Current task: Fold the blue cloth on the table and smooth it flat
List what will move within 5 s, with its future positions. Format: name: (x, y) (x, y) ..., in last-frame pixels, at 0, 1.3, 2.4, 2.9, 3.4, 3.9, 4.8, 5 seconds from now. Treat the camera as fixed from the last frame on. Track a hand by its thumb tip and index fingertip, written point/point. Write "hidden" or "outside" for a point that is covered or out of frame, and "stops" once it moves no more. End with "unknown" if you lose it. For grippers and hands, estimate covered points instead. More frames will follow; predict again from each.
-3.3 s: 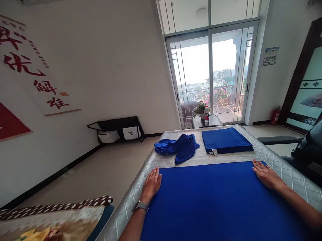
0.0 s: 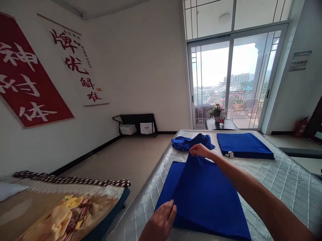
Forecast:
blue cloth with white tag: (204, 195) (194, 199) (301, 214) (308, 204) outside outside (231, 202) (231, 201)
left hand: (168, 213)/(177, 208) (156, 207)/(157, 204) (241, 159)/(225, 151) (290, 195)/(268, 178) (272, 181)/(259, 173) outside (205, 230)/(204, 229) unknown
right hand: (189, 153)/(190, 154) (178, 153)/(177, 154) outside outside outside outside (280, 229)/(276, 233) outside

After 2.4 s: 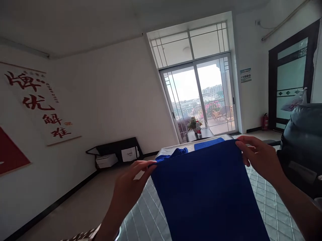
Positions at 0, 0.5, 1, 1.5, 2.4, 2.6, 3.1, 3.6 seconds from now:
blue cloth with white tag: (206, 193) (211, 185) (226, 190) (232, 183) (196, 203) (198, 202) (194, 194) (192, 219)
left hand: (157, 168)/(156, 164) (175, 182)/(174, 176) (177, 177)/(175, 174) (196, 185)/(204, 186) (167, 239)/(171, 240) unknown
right hand: (236, 143)/(236, 142) (254, 137)/(253, 136) (257, 140)/(257, 140) (237, 122)/(238, 120) (227, 214)/(226, 219) (241, 225)/(240, 230) (244, 220)/(234, 213) (260, 202)/(250, 191)

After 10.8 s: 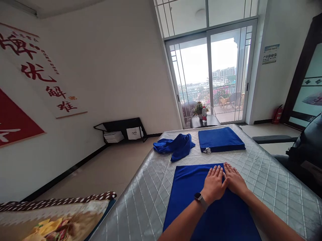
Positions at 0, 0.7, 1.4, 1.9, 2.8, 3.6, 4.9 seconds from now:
left hand: (227, 179)/(224, 169) (189, 173)/(186, 166) (179, 170)/(181, 164) (187, 173)/(183, 166) (202, 170)/(198, 163) (189, 172)/(186, 165) (203, 171)/(197, 164)

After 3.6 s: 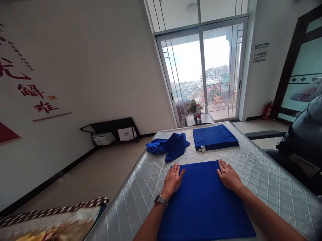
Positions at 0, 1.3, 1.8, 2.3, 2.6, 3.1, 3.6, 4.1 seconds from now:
left hand: (184, 172)/(181, 165) (198, 170)/(192, 163) (227, 167)/(223, 161) (218, 171)/(213, 163) (204, 172)/(199, 164) (181, 173)/(177, 166) stops

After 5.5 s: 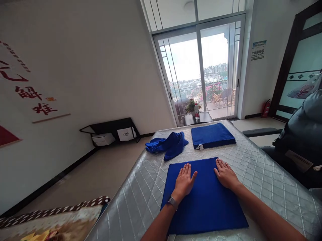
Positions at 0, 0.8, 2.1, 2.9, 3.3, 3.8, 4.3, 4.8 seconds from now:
left hand: (196, 174)/(191, 165) (179, 174)/(172, 167) (226, 183)/(220, 169) (177, 183)/(170, 174) (177, 183)/(171, 174) (193, 186)/(187, 174) (219, 186)/(215, 173) (177, 195)/(171, 182)
right hand: (215, 169)/(216, 161) (215, 170)/(216, 161) (218, 178)/(216, 167) (217, 176)/(217, 166) (218, 182)/(218, 171) (219, 185)/(219, 174) stops

